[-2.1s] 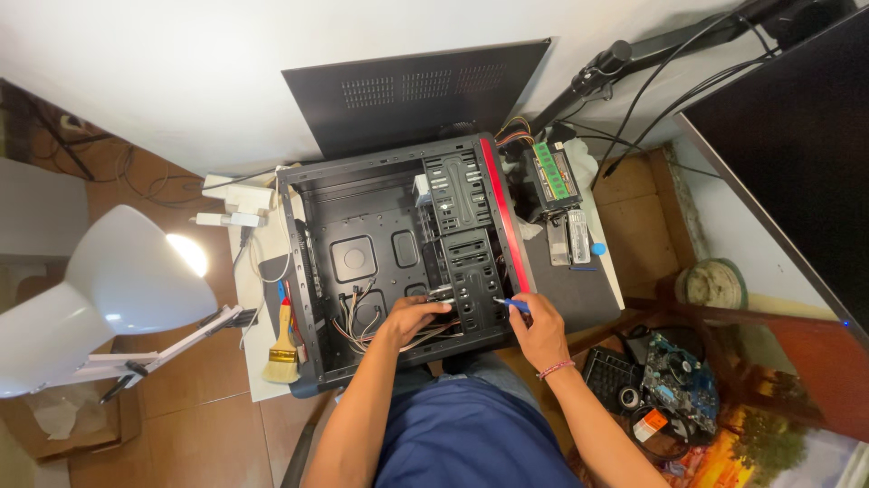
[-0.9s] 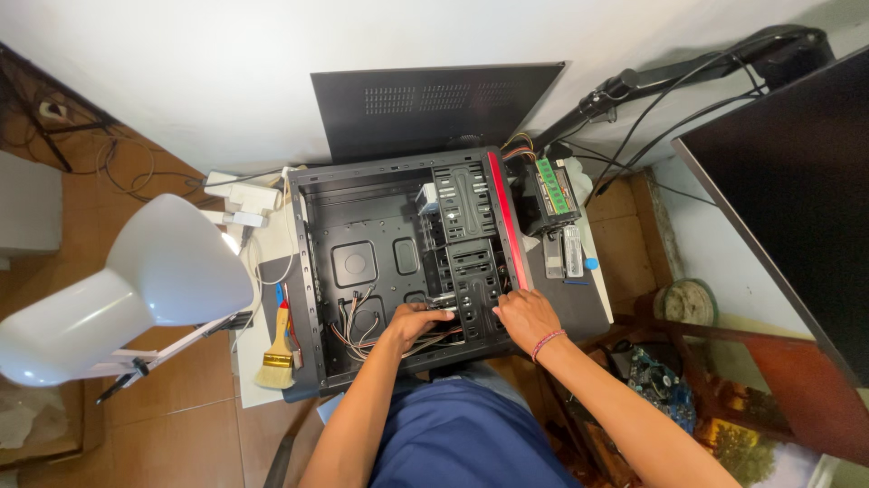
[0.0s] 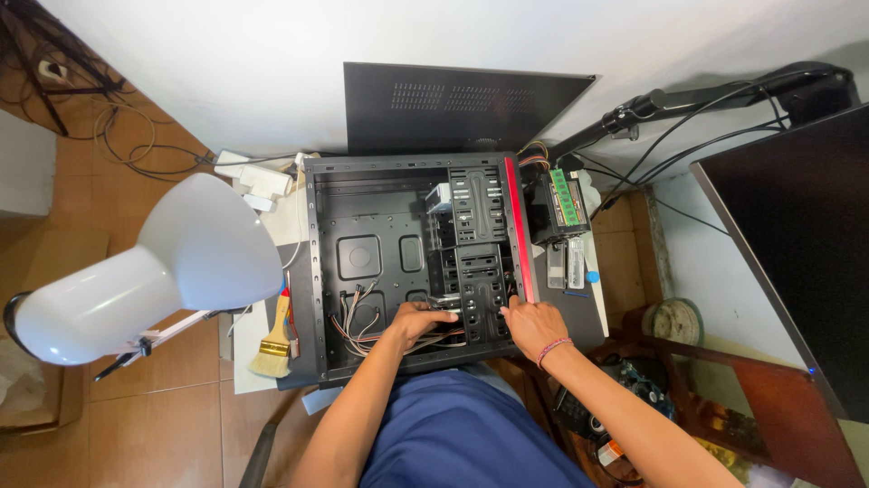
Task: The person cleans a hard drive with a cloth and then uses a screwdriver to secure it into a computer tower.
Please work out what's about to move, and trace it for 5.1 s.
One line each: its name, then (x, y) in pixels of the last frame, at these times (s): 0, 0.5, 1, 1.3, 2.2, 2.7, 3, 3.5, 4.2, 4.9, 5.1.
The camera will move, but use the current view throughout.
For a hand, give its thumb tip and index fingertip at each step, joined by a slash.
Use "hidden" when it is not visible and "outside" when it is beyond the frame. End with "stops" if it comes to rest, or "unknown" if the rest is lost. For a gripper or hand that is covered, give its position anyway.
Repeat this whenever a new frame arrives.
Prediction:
left hand: (451, 317)/(434, 309) (438, 302)/(441, 302) (445, 314)/(438, 312) stops

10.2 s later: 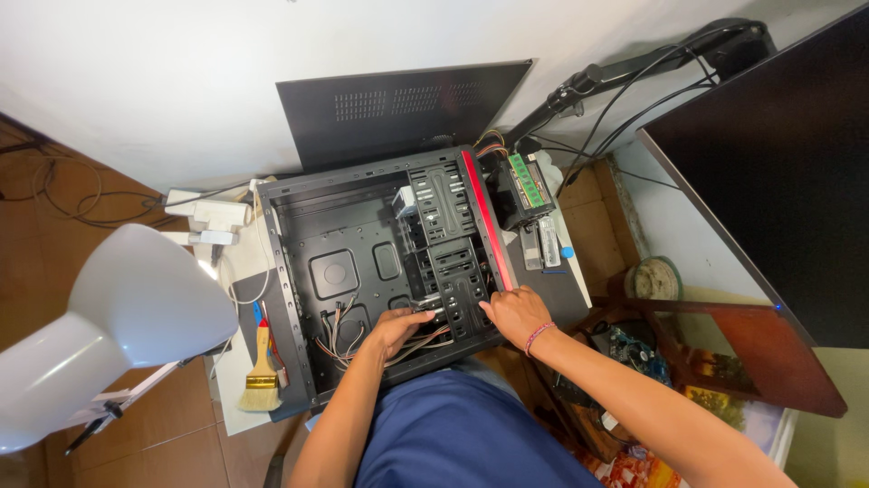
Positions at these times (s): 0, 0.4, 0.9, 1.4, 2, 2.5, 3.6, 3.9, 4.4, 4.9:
right hand: (481, 306)/(502, 312) (491, 303)/(489, 294) (484, 303)/(501, 303) (492, 306)/(492, 299) (486, 295)/(500, 303) (495, 311)/(507, 308) (489, 298)/(502, 299) (497, 308)/(505, 304) (492, 304)/(494, 287) (486, 302)/(505, 299)

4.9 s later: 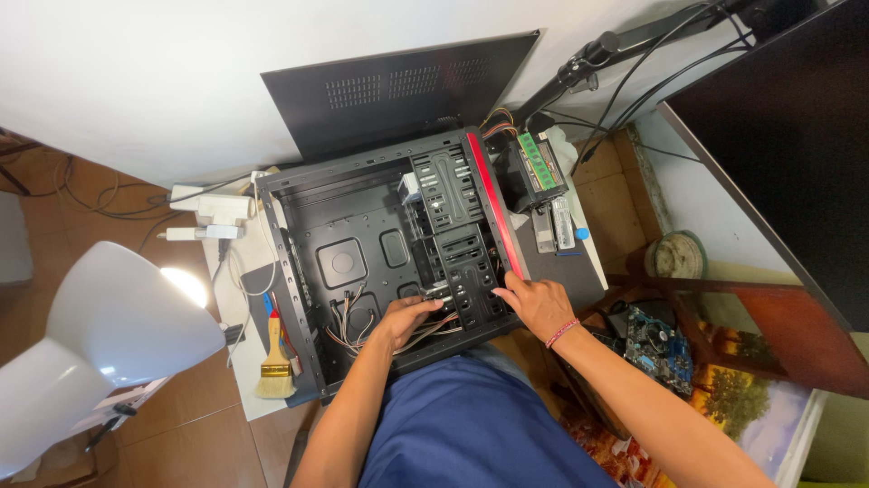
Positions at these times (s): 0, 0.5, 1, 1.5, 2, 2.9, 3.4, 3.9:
blue screwdriver: (500, 291) (506, 291) (503, 290) (575, 265) (562, 265) (562, 255) (577, 247) (566, 256)
left hand: (436, 304)/(426, 300) (436, 303)/(428, 299) (437, 303)/(434, 302) (434, 301)/(422, 295) (425, 304)/(415, 296) (411, 293)/(386, 288) (448, 272)/(437, 264) (513, 251)/(515, 242)
right hand: (496, 291)/(516, 288) (503, 294)/(517, 292) (504, 282)/(530, 299) (586, 272)/(584, 277) (566, 267)/(568, 266) (567, 258)/(568, 257) (587, 253)/(583, 249) (579, 262)/(572, 253)

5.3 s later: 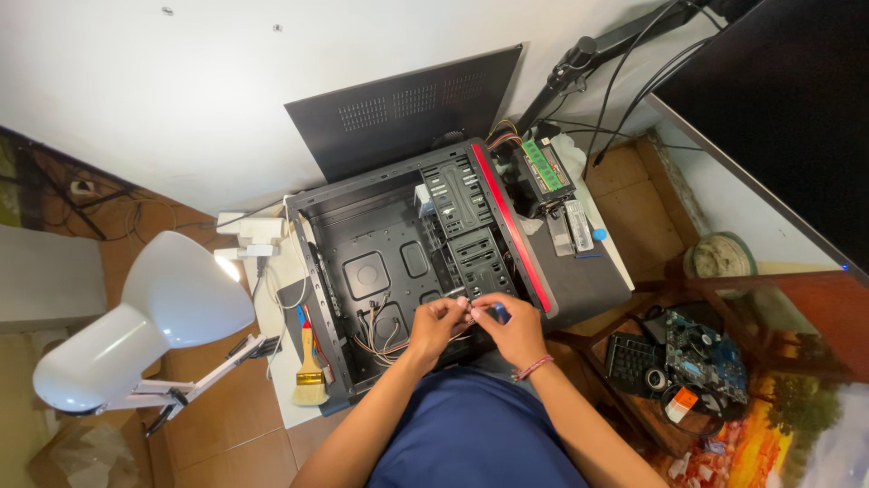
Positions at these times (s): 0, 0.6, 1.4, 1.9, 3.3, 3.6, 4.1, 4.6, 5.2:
blue screwdriver: (497, 310) (487, 319) (497, 292) (488, 301) stops
left hand: (461, 298)/(469, 309) (464, 308)/(473, 321) (442, 294)/(445, 302) (447, 309)/(445, 308) (444, 307)/(446, 310) (444, 307)/(447, 310) (443, 305)/(448, 311) (434, 299)/(447, 308) (443, 305)/(450, 310)
right hand: (474, 312)/(478, 304) (471, 315)/(473, 307) (486, 293)/(486, 290) (482, 305)/(482, 300) (488, 307)/(483, 303) (481, 306)/(482, 301) (483, 308)/(481, 301) stops

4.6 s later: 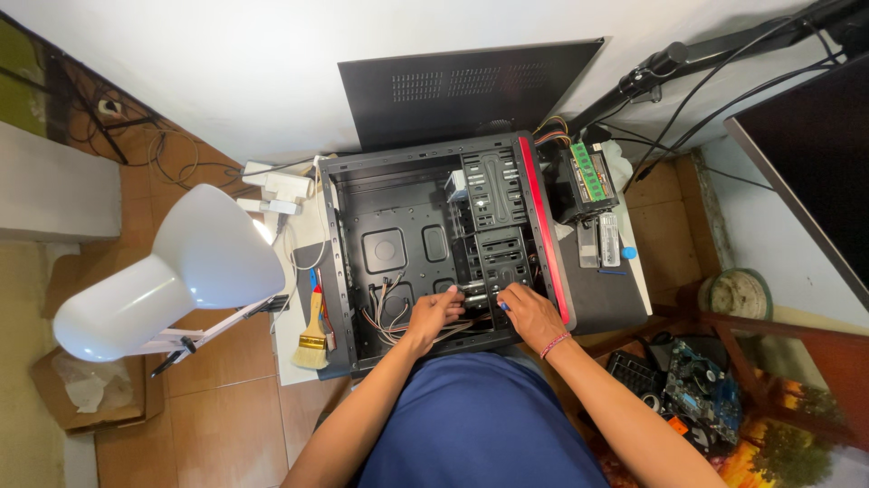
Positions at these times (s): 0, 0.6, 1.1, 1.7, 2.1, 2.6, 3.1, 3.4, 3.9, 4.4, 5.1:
left hand: (451, 287)/(461, 298) (459, 296)/(465, 301) (460, 297)/(466, 302) (458, 298)/(465, 298) (461, 299)/(466, 301) (472, 321)/(468, 301) (470, 317)/(466, 298) stops

